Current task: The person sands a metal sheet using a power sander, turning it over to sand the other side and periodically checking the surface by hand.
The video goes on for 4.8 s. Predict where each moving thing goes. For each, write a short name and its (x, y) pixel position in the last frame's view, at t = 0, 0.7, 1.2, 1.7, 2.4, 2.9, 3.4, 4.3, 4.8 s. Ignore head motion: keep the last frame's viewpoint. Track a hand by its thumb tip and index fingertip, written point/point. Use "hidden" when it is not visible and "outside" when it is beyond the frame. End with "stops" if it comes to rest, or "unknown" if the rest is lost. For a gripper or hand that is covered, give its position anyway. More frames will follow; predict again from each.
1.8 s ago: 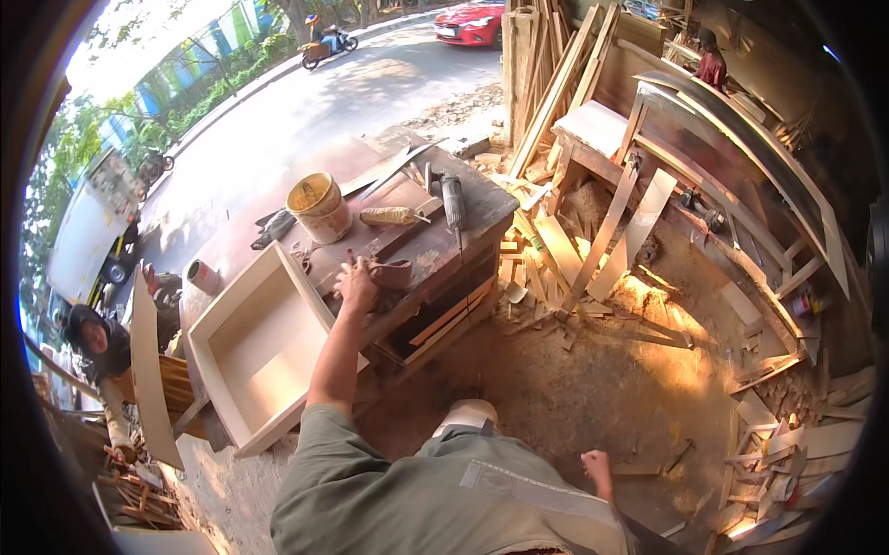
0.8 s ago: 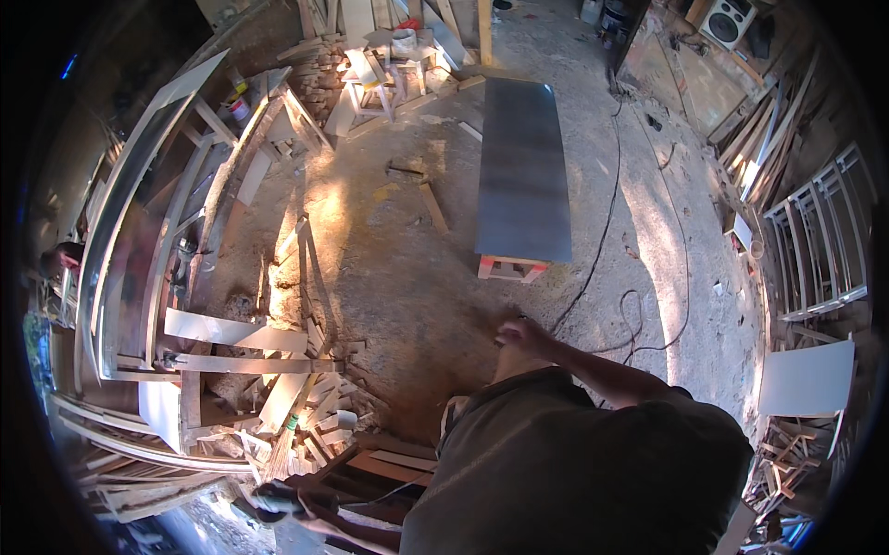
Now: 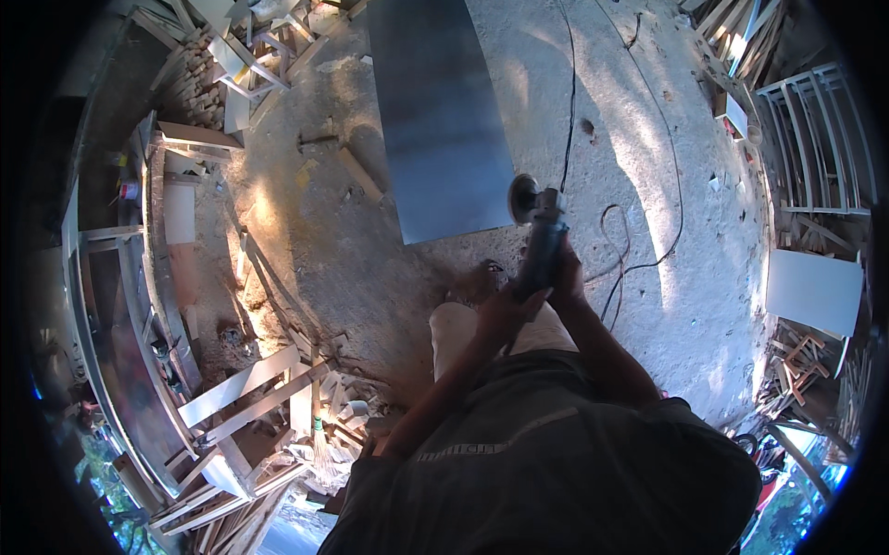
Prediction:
gray corded power sander: (542, 247) (577, 223) (554, 226) (552, 225) (554, 207) (555, 221) (546, 231) (541, 226) (538, 214)
left hand: (543, 295)/(520, 289) (494, 198)/(491, 189) (498, 188)/(489, 172) (498, 189)/(490, 173) (496, 188)/(489, 173) (485, 192)/(478, 176) (490, 187)/(484, 170) stops
right hand: (569, 235)/(534, 235) (577, 210)/(568, 224) (553, 216)/(548, 233) (550, 217)/(547, 231) (553, 198)/(547, 211) (553, 211)/(547, 225) (543, 220)/(538, 235) (538, 216)/(534, 231) (536, 204)/(532, 217)

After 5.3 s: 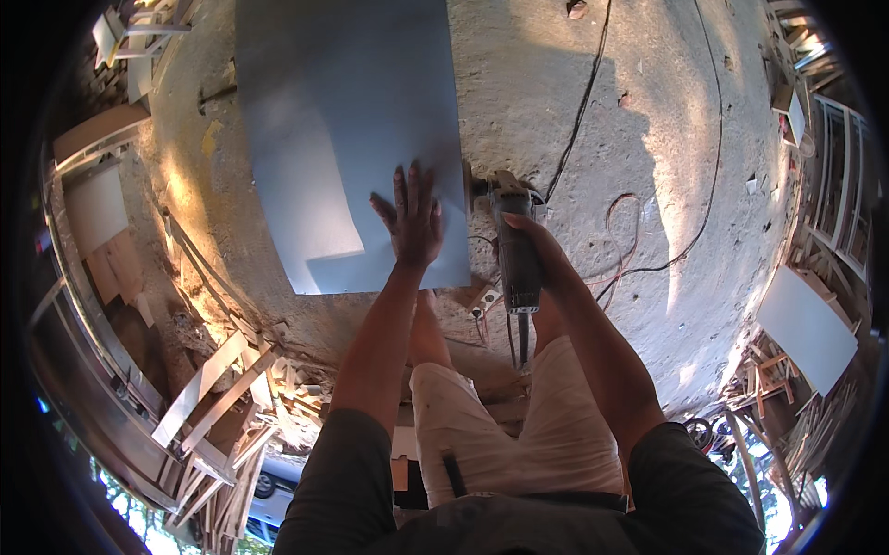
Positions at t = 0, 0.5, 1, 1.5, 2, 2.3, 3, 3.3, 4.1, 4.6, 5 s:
gray corded power sander: (517, 243) (514, 318) (513, 221) (511, 224) (508, 174) (506, 79) (520, 167) (516, 117) (506, 22) (517, 101) outside
right hand: (510, 219)/(501, 234) (510, 295)/(499, 310) (504, 191)/(494, 208) (502, 193)/(492, 212) (500, 140)/(491, 164) (495, 48)/(486, 74) (513, 142)/(504, 170) (503, 85)/(493, 113) outside/(481, 17) (501, 68)/(492, 99) outside

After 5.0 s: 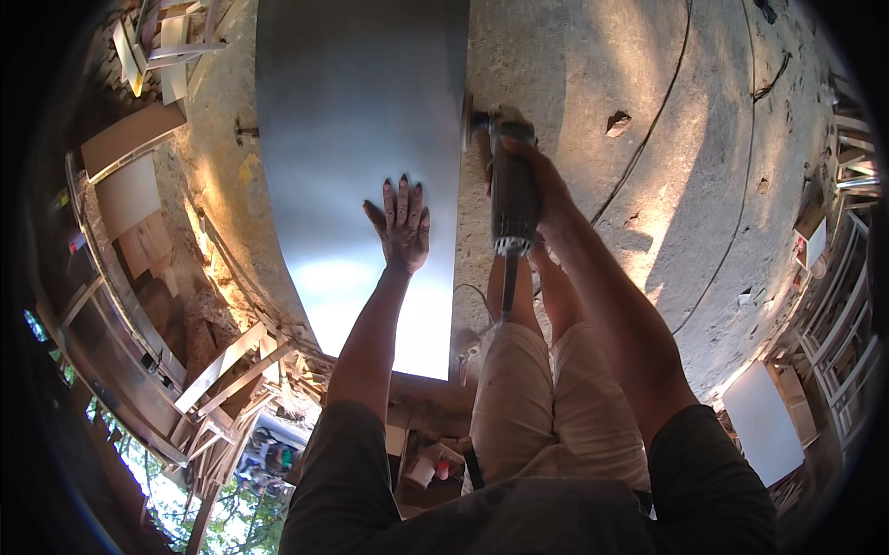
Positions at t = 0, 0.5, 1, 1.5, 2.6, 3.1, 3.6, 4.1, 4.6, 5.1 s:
gray corded power sander: (513, 178) (518, 157) (518, 251) (520, 113) (535, 106) (550, 44) (528, 22) outside outside outside
left hand: (428, 214)/(421, 184) (428, 215)/(421, 186) (416, 111)/(404, 79) (433, 43)/(429, 10) (435, 40)/(429, 11) outside stops
right hand: (511, 137)/(496, 159) (513, 124)/(498, 142) (516, 216)/(499, 237) (514, 73)/(503, 99) (531, 70)/(516, 96) (546, 14)/(529, 38) outside/(508, 20) outside outside outside

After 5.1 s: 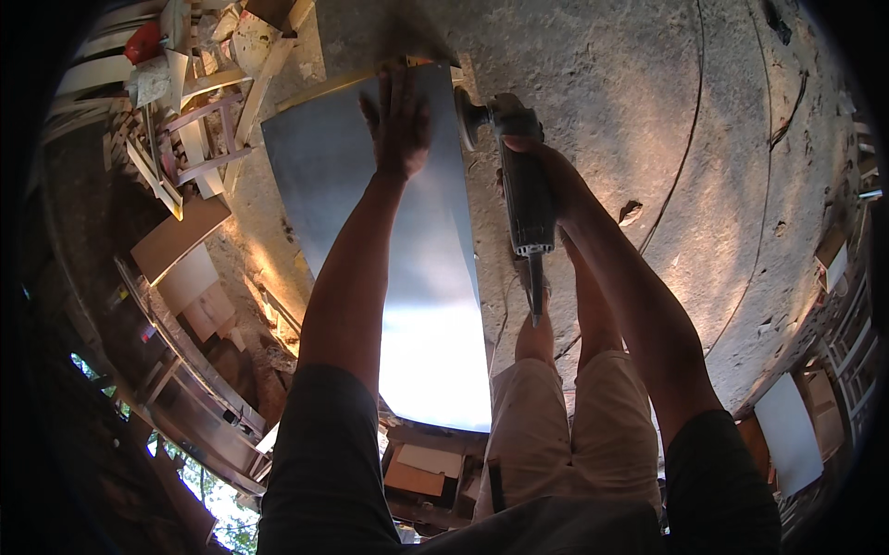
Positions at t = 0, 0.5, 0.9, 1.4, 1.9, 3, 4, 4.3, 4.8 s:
gray corded power sander: (524, 173) (516, 131) (518, 202) (524, 302) (538, 347) (645, 347) hidden hidden (82, 86)
right hand: (509, 140)/(503, 157) (498, 98)/(494, 112) (508, 170)/(500, 186) (516, 280)/(508, 291) (535, 327)/(527, 340) (671, 310)/(623, 312) unknown

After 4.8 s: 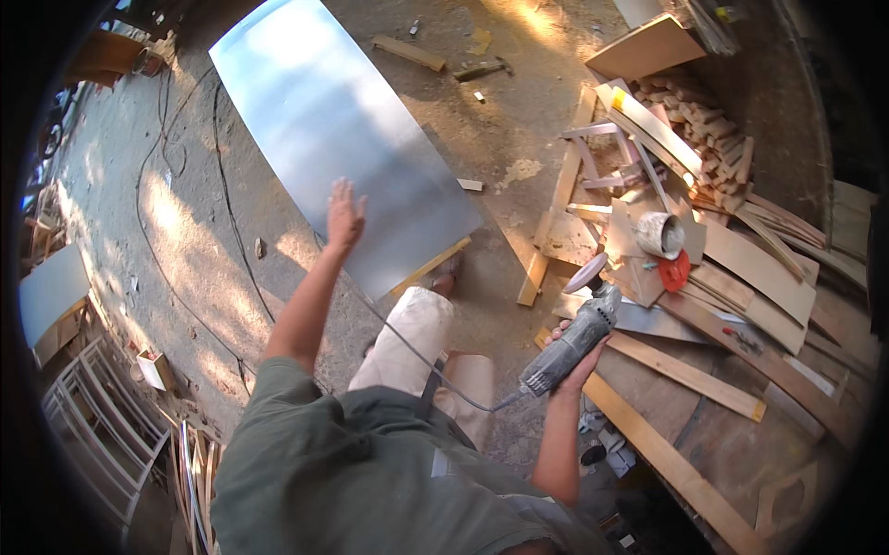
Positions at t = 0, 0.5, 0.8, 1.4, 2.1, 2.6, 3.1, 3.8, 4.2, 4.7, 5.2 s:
gray corded power sander: (574, 343) (561, 235) (540, 213) (531, 227) (518, 215) (522, 227) (492, 187) (496, 191) (482, 170) (425, 94) (444, 114)
left hand: (363, 198)/(349, 181) (425, 163)/(412, 145) (418, 176)/(408, 157) (414, 156)/(397, 142) (412, 159)/(397, 144) (410, 161)/(395, 146) (408, 164)/(393, 149) (408, 166)/(393, 150) (411, 168)/(395, 152) (412, 169)/(395, 153) (348, 75)/(337, 64)
right hand: (612, 336)/(579, 317) (565, 217)/(552, 224) (535, 199)/(529, 209) (521, 214)/(519, 226) (508, 203)/(505, 215) (510, 214)/(510, 228) (480, 173)/(479, 190) (482, 175)/(483, 192) (470, 157)/(471, 175) (413, 81)/(414, 95) (432, 104)/(432, 118)

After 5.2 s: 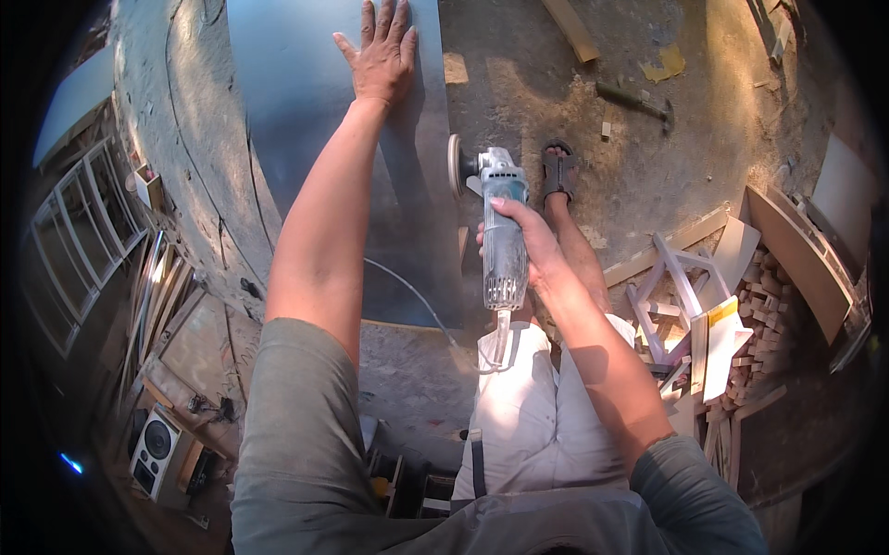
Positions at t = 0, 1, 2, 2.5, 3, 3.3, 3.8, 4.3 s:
gray corded power sander: (503, 229) (499, 45) (499, 31) outside outside outside outside hidden
left hand: (412, 34)/(403, 2) (407, 41)/(397, 8) (410, 54)/(400, 21) outside outside stops
right hand: (499, 201)/(487, 213) (489, 8)/(475, 35) outside/(479, 28) outside outside outside unknown

